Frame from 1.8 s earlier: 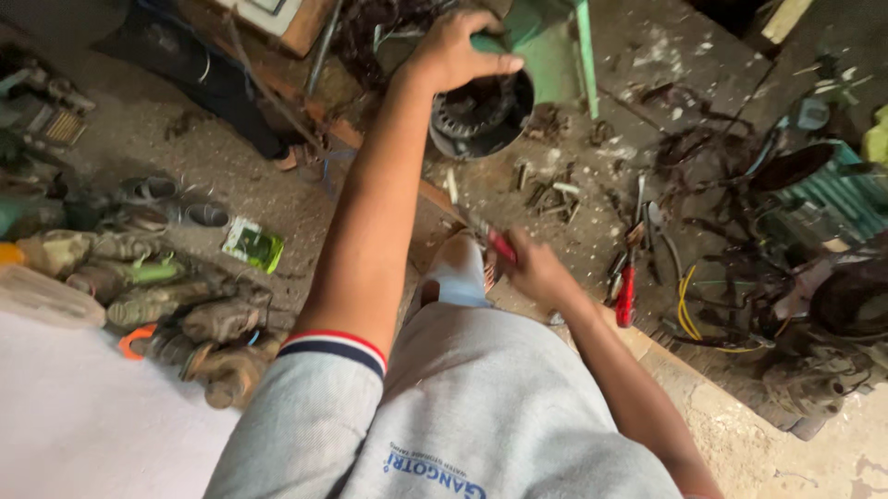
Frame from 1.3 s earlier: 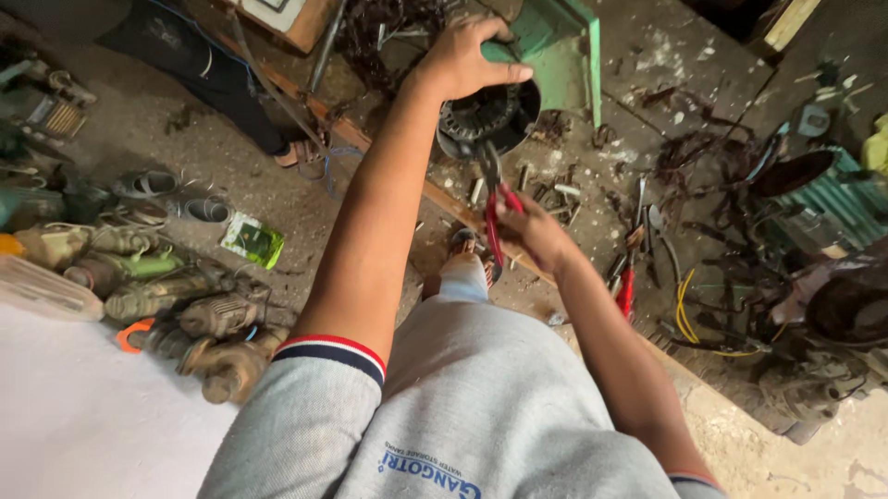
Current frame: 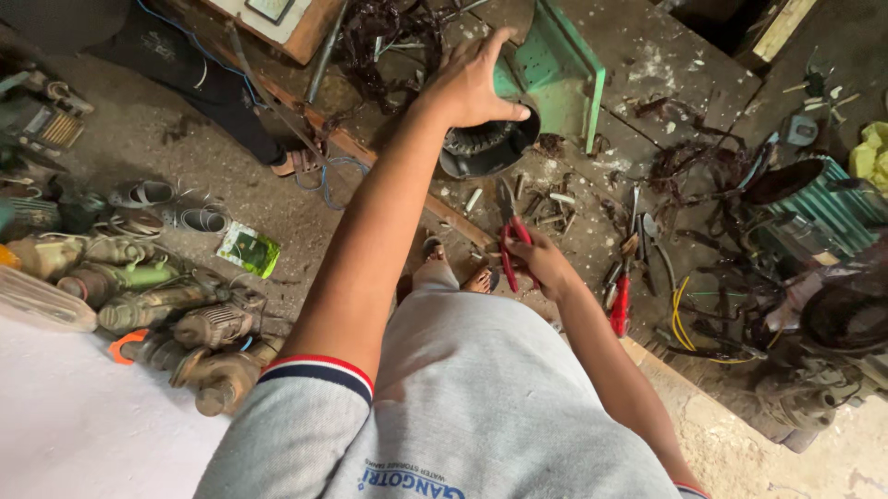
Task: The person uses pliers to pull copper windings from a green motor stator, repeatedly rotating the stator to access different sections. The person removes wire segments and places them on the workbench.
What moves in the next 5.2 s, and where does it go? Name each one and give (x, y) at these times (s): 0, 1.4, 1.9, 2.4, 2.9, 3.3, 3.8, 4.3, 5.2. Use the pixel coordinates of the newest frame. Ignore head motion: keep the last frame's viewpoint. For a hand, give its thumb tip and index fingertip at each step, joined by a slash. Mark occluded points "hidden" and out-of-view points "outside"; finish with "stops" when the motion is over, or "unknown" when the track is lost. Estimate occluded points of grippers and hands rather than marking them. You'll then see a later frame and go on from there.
green motor stator housing: (516, 91) (453, 75) (447, 67) (474, 86) (527, 123) (531, 119) (525, 116) (518, 108) (512, 109)
red-handled pliers: (513, 233) (512, 234) (505, 232) (526, 230) (533, 237) (550, 256) (530, 244) (496, 209) (485, 195)
left hand: (524, 120)/(510, 27) (440, 43)/(450, 11) (432, 37)/(440, 5) (451, 45)/(464, 35) (509, 162)/(527, 68) (514, 165)/(514, 66) (505, 143)/(514, 67) (496, 121)/(504, 49) (490, 119)/(498, 46)
right hand: (505, 237)/(497, 228) (503, 238)/(511, 226) (501, 240)/(510, 226) (519, 234)/(522, 220) (524, 235)/(530, 226) (543, 278)/(560, 264) (527, 262)/(525, 261) (510, 218)/(496, 225) (482, 206)/(480, 214)

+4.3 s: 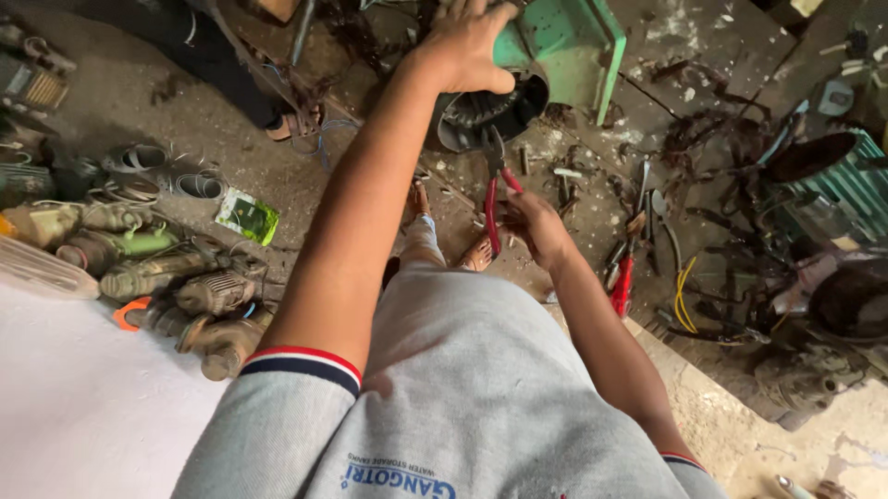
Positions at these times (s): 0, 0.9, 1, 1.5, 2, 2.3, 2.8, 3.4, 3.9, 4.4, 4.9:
red-handled pliers: (498, 180) (487, 165) (488, 169) (496, 175) (502, 164) (505, 173) (511, 162) (513, 157) (527, 227) (524, 162) (507, 166)
right hand: (512, 190)/(498, 196) (483, 177)/(481, 185) (481, 190)/(480, 192) (503, 188)/(492, 191) (503, 175)/(497, 174) (505, 182)/(498, 174) (512, 172)/(505, 170) (513, 178)/(523, 171) (525, 236)/(523, 225) (531, 165)/(518, 164) (505, 175)/(513, 163)

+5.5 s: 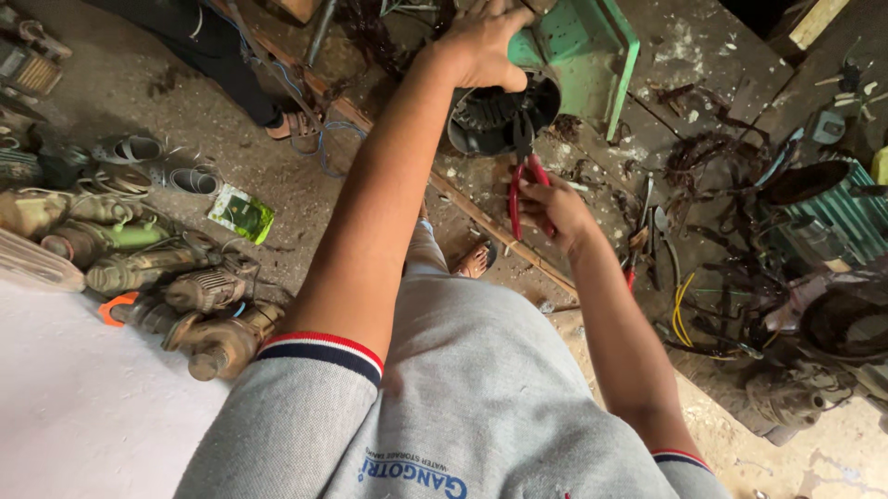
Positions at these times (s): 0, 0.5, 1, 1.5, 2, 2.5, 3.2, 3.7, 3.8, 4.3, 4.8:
red-handled pliers: (526, 166) (527, 165) (526, 157) (539, 219) (513, 169) (516, 221) (526, 176) (521, 181) (523, 182) (486, 182) (493, 173)
right hand: (525, 184)/(518, 175) (519, 167)/(517, 182) (516, 166)/(524, 166) (542, 220)/(545, 222) (513, 178)/(504, 171) (519, 232)/(523, 225) (520, 173)/(510, 175) (507, 191)/(514, 181) (511, 197)/(511, 184) (486, 180)/(477, 187) (487, 182)/(494, 182)

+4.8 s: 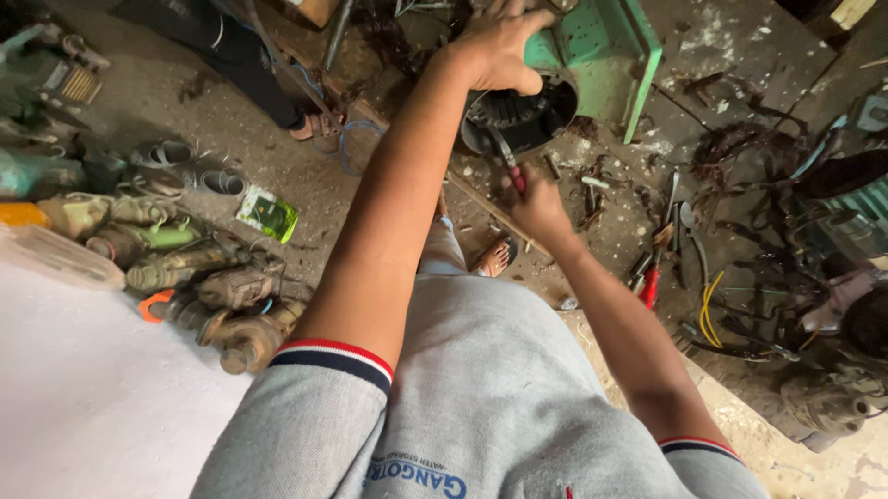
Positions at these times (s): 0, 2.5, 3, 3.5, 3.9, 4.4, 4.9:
green motor stator housing: (551, 76) (569, 95) (568, 92) (567, 91) (574, 94) (553, 78) (537, 87)
red-handled pliers: (512, 169) (484, 238) (489, 185) (475, 200) (514, 204) (579, 276) (619, 275)
left hand: (527, 83)/(547, 4) (542, 102)/(577, 24) (544, 96)/(577, 11) (542, 94)/(578, 17) (541, 102)/(572, 25) (544, 87)/(535, 3) (567, 7)/outside
right hand: (506, 179)/(513, 179) (477, 243)/(477, 237) (491, 179)/(480, 185) (464, 210)/(471, 217) (503, 229)/(517, 204) (568, 300)/(578, 278) (601, 293)/(618, 274)

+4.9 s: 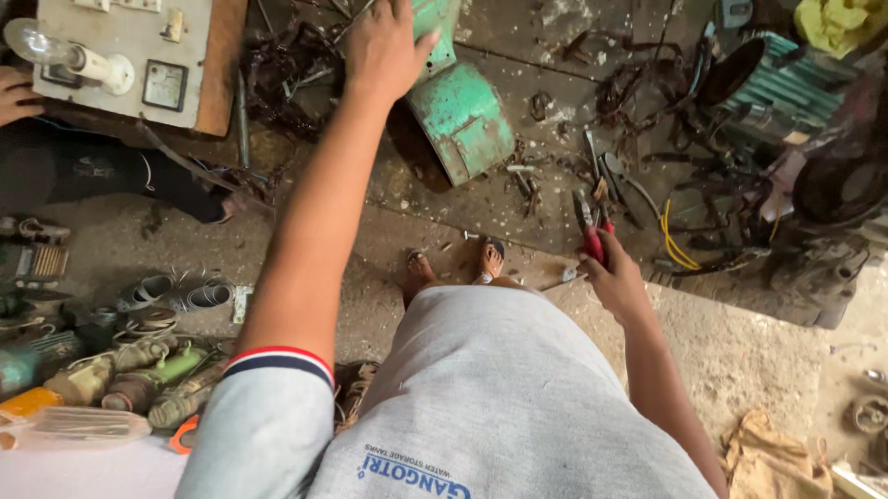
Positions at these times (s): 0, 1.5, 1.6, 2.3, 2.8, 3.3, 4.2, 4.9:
green motor stator housing: (447, 97) (421, 115) (426, 112) (460, 81) (462, 80) (463, 77) (446, 75) (452, 77)
red-handled pliers: (592, 233) (521, 227) (517, 226) (489, 181) (486, 182) (506, 191) (510, 235) (517, 171)
left hand: (440, 21)/outside (471, 155)/(447, 73) (474, 137)/(464, 56) (489, 63)/(478, 7) (495, 52)/outside (510, 64)/outside (490, 55)/(462, 0) (500, 59)/(469, 5)
right hand: (583, 256)/(591, 232) (523, 248)/(521, 241) (519, 246)/(519, 239) (499, 190)/(487, 186) (481, 205)/(494, 198) (514, 204)/(508, 192) (514, 246)/(518, 239) (515, 171)/(506, 180)

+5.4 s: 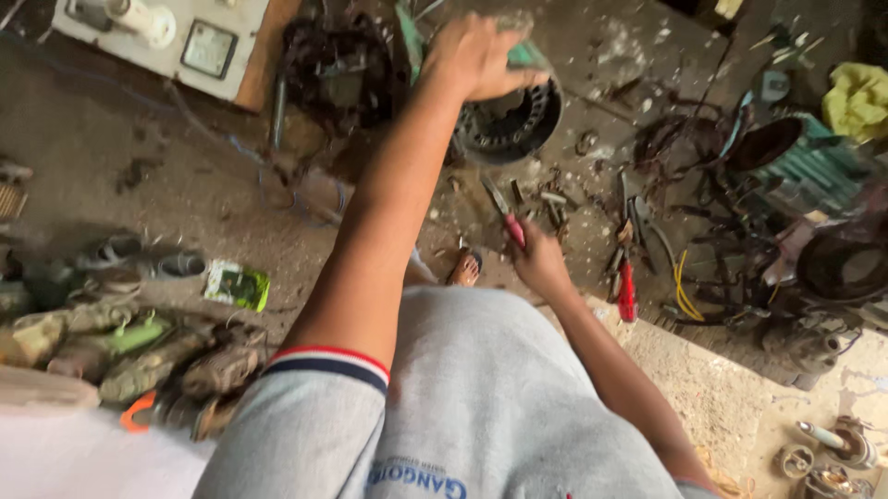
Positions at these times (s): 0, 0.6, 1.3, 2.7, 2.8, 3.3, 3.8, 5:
red-handled pliers: (508, 219) (535, 193) (542, 196) (536, 261) (521, 243) (497, 195) (483, 180) (480, 183)
right hand: (512, 239)/(513, 221) (521, 204)/(514, 196) (546, 201)/(534, 203) (531, 264)/(527, 252) (518, 248)/(509, 238) (501, 195)/(491, 197) (482, 204)/(492, 193) (472, 195)/(481, 187)

